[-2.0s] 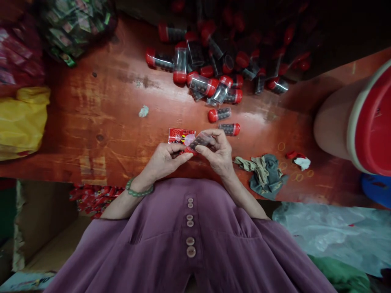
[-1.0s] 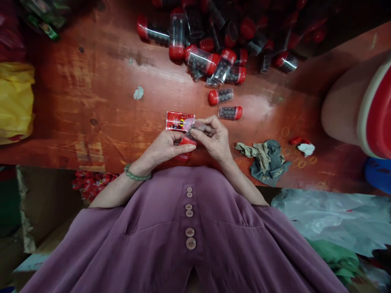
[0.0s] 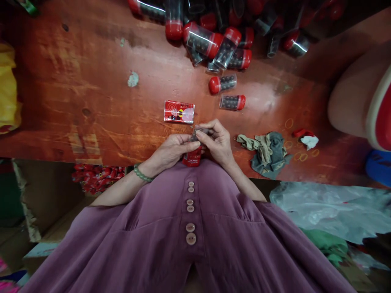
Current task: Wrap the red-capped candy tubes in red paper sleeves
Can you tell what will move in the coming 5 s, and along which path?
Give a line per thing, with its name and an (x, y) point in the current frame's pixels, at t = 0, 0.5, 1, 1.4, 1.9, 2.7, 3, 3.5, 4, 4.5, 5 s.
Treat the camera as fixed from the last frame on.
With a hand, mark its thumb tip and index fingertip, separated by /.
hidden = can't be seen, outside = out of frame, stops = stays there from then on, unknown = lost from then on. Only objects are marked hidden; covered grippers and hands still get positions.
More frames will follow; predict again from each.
red-capped candy tube: (198, 140) (199, 138) (205, 138) (202, 141) (193, 124) (188, 108) (186, 110) (184, 109) (181, 120) (180, 132) (184, 139)
red printed sleeve: (192, 155) (195, 155) (188, 150) (183, 142) (179, 110) (178, 88) (172, 89) (167, 84) (159, 99) (161, 112) (166, 125)
left hand: (203, 144)/(203, 147) (199, 146)/(199, 152) (198, 148)/(198, 147) (196, 146)/(195, 141) (184, 124)/(185, 130) (185, 106)/(188, 107) (181, 101)/(184, 103) (179, 101)/(179, 97) (177, 114)/(176, 112) (176, 126)/(176, 120) (182, 139)/(181, 133)
right hand: (197, 132)/(201, 130) (196, 135)/(199, 130) (210, 136)/(205, 126) (202, 147)/(198, 132) (192, 127)/(187, 114) (189, 109)/(187, 90) (179, 116)/(181, 94) (181, 121)/(181, 91) (180, 132)/(179, 98) (178, 141)/(178, 112) (182, 146)/(179, 121)

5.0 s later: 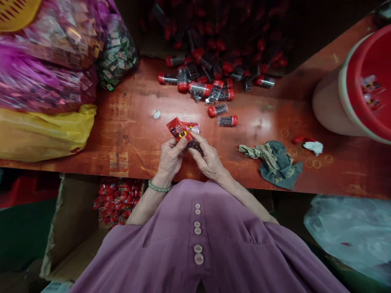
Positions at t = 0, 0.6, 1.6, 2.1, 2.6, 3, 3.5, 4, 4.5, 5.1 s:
red-capped candy tube: (192, 143) (192, 135) (187, 143) (177, 155) hidden hidden hidden hidden hidden hidden
red printed sleeve: (179, 131) (183, 130) (181, 143) (174, 154) hidden hidden hidden hidden hidden hidden
red-capped candy tube: (227, 121) (227, 121) (227, 121) (227, 121) (227, 121) (227, 121) (228, 120) (231, 128) (222, 131) (208, 141)
red printed sleeve: hidden hidden hidden hidden hidden (190, 131) (190, 131) (190, 131) (191, 129) (192, 142)
left hand: (190, 137)/(189, 139) (192, 138)/(193, 140) (191, 145)/(193, 153) (182, 158)/(183, 158) (119, 190)/(120, 178) (184, 146)/(185, 133) (192, 135)/(194, 137) (190, 130)/(191, 135) (197, 135)/(195, 136) (199, 142)/(198, 143)
right hand: (191, 149)/(187, 131) (191, 142)/(188, 129) (191, 152)/(195, 145) (177, 168)/(187, 162) (193, 143)/(191, 133) (197, 137)/(191, 137) (228, 125)/(217, 116) (228, 126)/(221, 116) (220, 133)/(219, 128) (208, 142)/(198, 140)

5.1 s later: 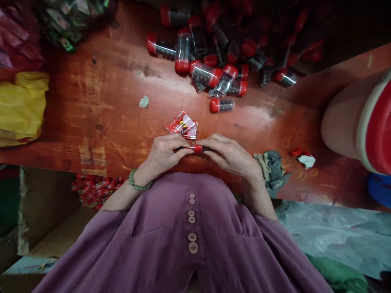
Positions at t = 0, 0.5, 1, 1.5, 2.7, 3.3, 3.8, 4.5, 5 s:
red-capped candy tube: (205, 149) (203, 154) (197, 146) (191, 145) (192, 143) (188, 137) (189, 138) (180, 138) (183, 156)
red printed sleeve: (186, 148) (185, 153) (181, 139) (173, 140) (170, 132) (170, 129) (172, 128) (161, 129) (159, 147)
left hand: (195, 150)/(192, 150) (197, 152)/(195, 153) (185, 148)/(186, 145) (187, 138)/(186, 137) (185, 134)/(186, 128) (176, 129)/(181, 139) (181, 133)/(184, 137) (175, 136)/(174, 138) (178, 156)/(174, 150)
right hand: (204, 152)/(194, 147) (201, 156)/(188, 149) (197, 147)/(189, 135) (188, 151)/(183, 134) (191, 143)/(183, 133) (189, 138)/(182, 128) (186, 137)/(183, 128) (181, 146)/(175, 130) (178, 159)/(176, 146)

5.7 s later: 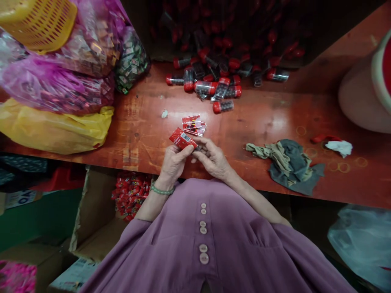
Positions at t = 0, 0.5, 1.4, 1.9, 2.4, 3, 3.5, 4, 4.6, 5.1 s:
red-capped candy tube: (223, 106) (223, 106) (223, 106) (223, 106) (221, 108) (221, 114) (223, 121) (215, 131) (215, 143) (214, 142)
red printed sleeve: hidden hidden (193, 128) (198, 126) (199, 128) (199, 127) (199, 125) (198, 130) (201, 150) (200, 146)
stack of red printed sleeves: (194, 126) (194, 126) (194, 128) (198, 131) (200, 132) (199, 131) (199, 128) (197, 126) stops
left hand: (194, 144)/(193, 145) (183, 142)/(184, 143) (187, 138)/(188, 128) (198, 130)/(199, 134) (197, 131)/(201, 132) (198, 131)/(200, 136) (200, 127)/(200, 129) (202, 134)/(202, 135) (208, 147)/(206, 148) (208, 143)/(210, 147)
right hand: (193, 152)/(191, 140) (186, 150)/(186, 144) (198, 131)/(195, 129) (215, 120)/(213, 118) (219, 110)/(213, 104) (218, 109)/(216, 103) (220, 115)/(218, 109) (209, 134)/(205, 127) (210, 148)/(202, 144) (207, 147)/(207, 144)

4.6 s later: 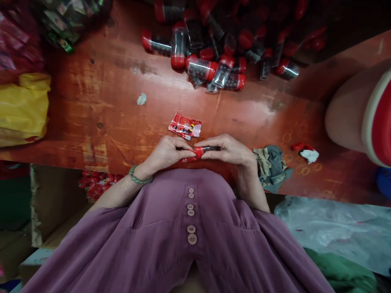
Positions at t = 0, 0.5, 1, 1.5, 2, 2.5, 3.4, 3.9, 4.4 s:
red-capped candy tube: (206, 151) (205, 148) (198, 147) (197, 133) (188, 134) (183, 129) (171, 136) hidden hidden
red printed sleeve: (189, 155) (189, 151) (184, 147) (178, 128) (164, 122) (161, 117) (154, 131) hidden hidden
left hand: (197, 153)/(195, 154) (198, 149)/(199, 152) (192, 152)/(193, 149) (170, 128)/(180, 123) (179, 128)/(177, 128) (177, 123)/(179, 127) (167, 139)/(169, 144) (98, 194)/(77, 181) (185, 170)/(185, 168)
right hand: (200, 158)/(191, 149) (197, 154)/(197, 150) (192, 155)/(191, 148) (192, 135)/(192, 128) (189, 135)/(182, 130) (185, 131)/(186, 123) (162, 146)/(178, 140) (192, 136)/(191, 125) (196, 132)/(188, 125)

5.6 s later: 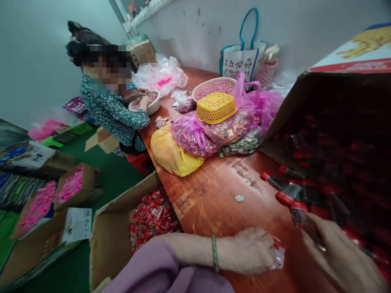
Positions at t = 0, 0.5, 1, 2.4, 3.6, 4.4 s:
red-capped candy tube: (313, 232) hidden hidden outside (286, 284) (274, 261)
red printed sleeve: (277, 254) (278, 258) (277, 260) (269, 267) (261, 246) (256, 228)
left hand: (274, 260)/(265, 256) (278, 268)/(265, 253) (282, 263)/(281, 260) (269, 272)/(278, 282) (261, 258)/(265, 252) (268, 248)/(263, 249)

